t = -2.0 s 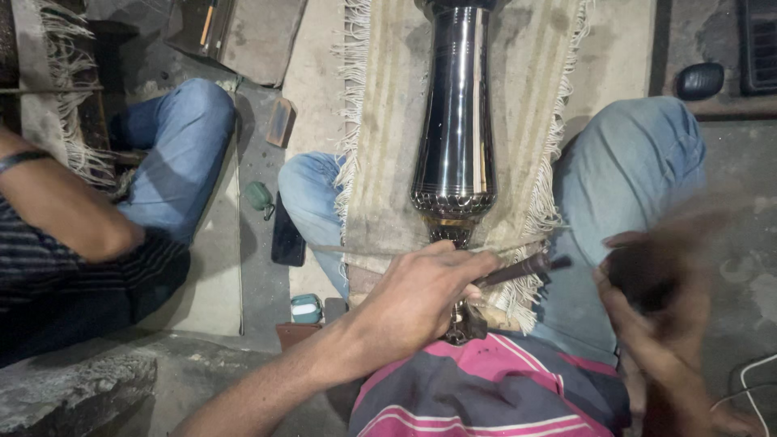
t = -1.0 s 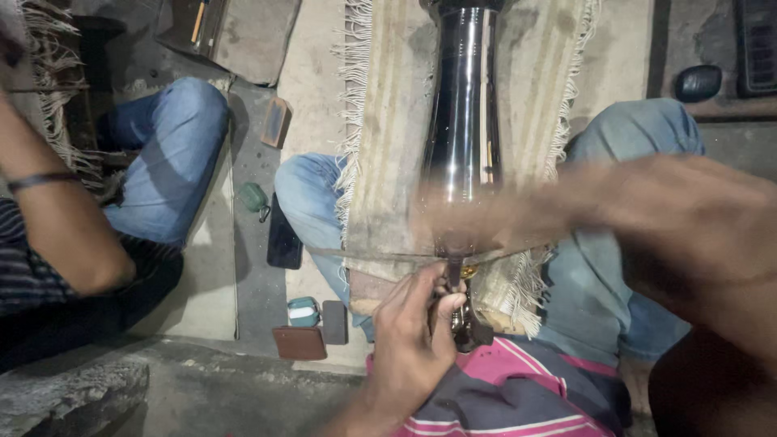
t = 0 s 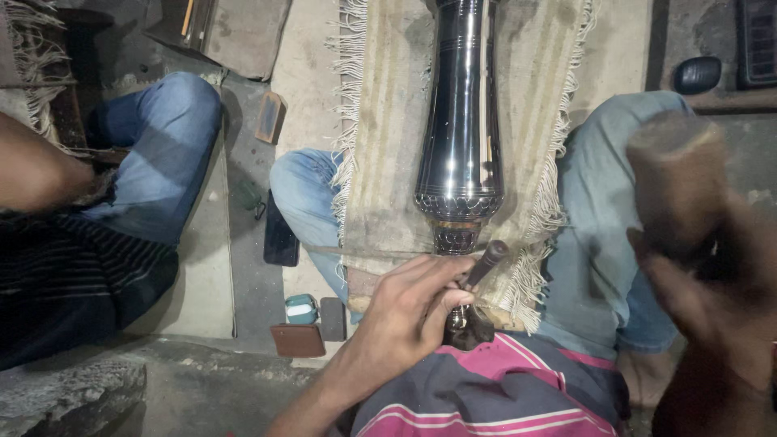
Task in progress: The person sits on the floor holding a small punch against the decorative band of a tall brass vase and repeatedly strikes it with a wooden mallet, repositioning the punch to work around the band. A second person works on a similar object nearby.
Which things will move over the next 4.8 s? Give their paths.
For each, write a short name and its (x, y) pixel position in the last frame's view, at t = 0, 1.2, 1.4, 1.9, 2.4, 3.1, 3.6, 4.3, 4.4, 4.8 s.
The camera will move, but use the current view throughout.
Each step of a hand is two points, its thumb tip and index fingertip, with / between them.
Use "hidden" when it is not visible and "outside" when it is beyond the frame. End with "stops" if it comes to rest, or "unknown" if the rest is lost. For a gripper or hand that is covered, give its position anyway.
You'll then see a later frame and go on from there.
small dark metal punch: (482, 267) (516, 290) (517, 293) (507, 287) (487, 270) (439, 273) (430, 272) (456, 273) (469, 270) (475, 274)
wooden mallet stick: (680, 188) (637, 252) (686, 278) (593, 250) (697, 177) (462, 221) (436, 174) (513, 201) (552, 196) (576, 235)
left hand: (467, 295)/(470, 259) (476, 308)/(505, 277) (476, 309)/(504, 281) (461, 309)/(489, 277) (462, 298)/(469, 266) (448, 296)/(442, 282) (450, 296)/(439, 284) (462, 296)/(453, 269) (464, 299)/(457, 263) (461, 296)/(464, 260)
right hand: (642, 250)/(677, 191) (655, 281)/(678, 246) (639, 297)/(684, 264) (629, 276)/(639, 237) (596, 224)/(614, 149) (559, 215)/(483, 179) (575, 224)/(502, 126) (620, 249)/(567, 159) (646, 260)/(609, 165) (656, 269)/(619, 206)

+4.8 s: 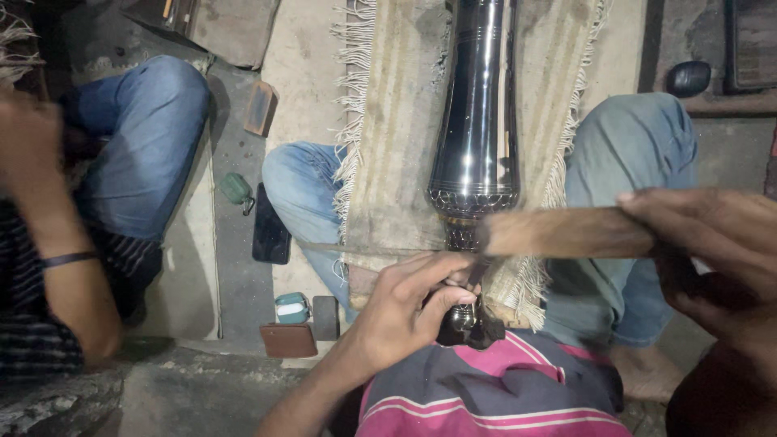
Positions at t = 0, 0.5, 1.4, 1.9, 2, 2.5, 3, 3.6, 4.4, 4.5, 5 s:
small dark metal punch: (477, 272) (488, 274) (498, 279) (495, 290) (486, 285) (454, 266) (417, 260) (449, 270) (471, 289) (466, 299) (473, 276)
wooden mallet stick: (577, 233) (711, 222) (621, 245) (688, 270) (576, 272) (556, 202) (416, 165) (460, 188) (643, 230) (570, 269) (579, 254)
left hand: (463, 294)/(466, 258) (464, 296)/(471, 271) (468, 300)/(483, 267) (462, 299)/(487, 273) (452, 296)/(485, 270) (451, 290)/(454, 265) (440, 286)/(436, 279) (452, 290)/(454, 275) (447, 297)/(457, 287) (445, 301)/(458, 291) (455, 294)/(464, 275)
right hand: (653, 267)/(621, 205) (639, 252)/(671, 211) (659, 274)/(668, 218) (635, 272)/(653, 234) (629, 268)/(629, 236) (620, 229)/(591, 172) (566, 199)/(498, 142) (586, 227)/(511, 143) (640, 280)/(630, 207) (637, 292)/(625, 226) (658, 270)/(630, 218)

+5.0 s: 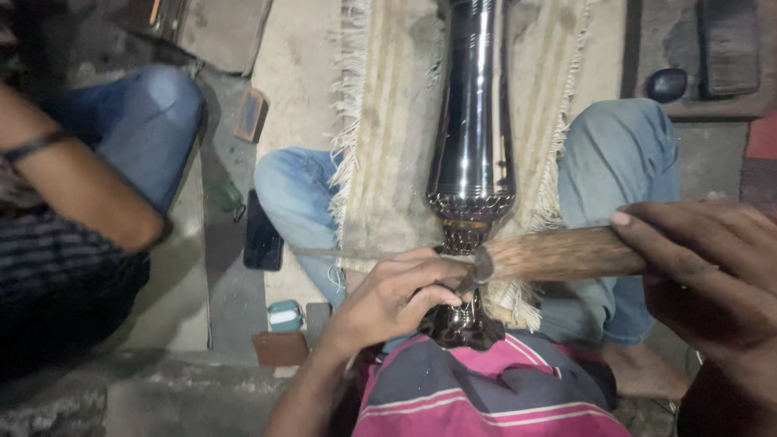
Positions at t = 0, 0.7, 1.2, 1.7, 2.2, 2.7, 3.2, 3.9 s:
small dark metal punch: (469, 279) (478, 288) (455, 284) (439, 269) (416, 258) (392, 262) (460, 265) (457, 266)
wooden mallet stick: (571, 255) (585, 264) (546, 242) (493, 181) (453, 190) (434, 192) (594, 227) (521, 228)
left hand: (451, 297)/(459, 279) (443, 293)/(468, 274) (445, 292)/(455, 285) (440, 291)/(442, 282) (439, 284)/(431, 275) (422, 281)/(411, 269) (463, 282)/(453, 257) (461, 280)/(451, 253)
right hand: (647, 269)/(619, 219) (649, 290)/(659, 227) (629, 258)/(600, 194) (600, 249)/(548, 124) (551, 196)/(469, 153) (539, 195)/(463, 149) (528, 268)/(557, 225) (613, 264)/(584, 181)

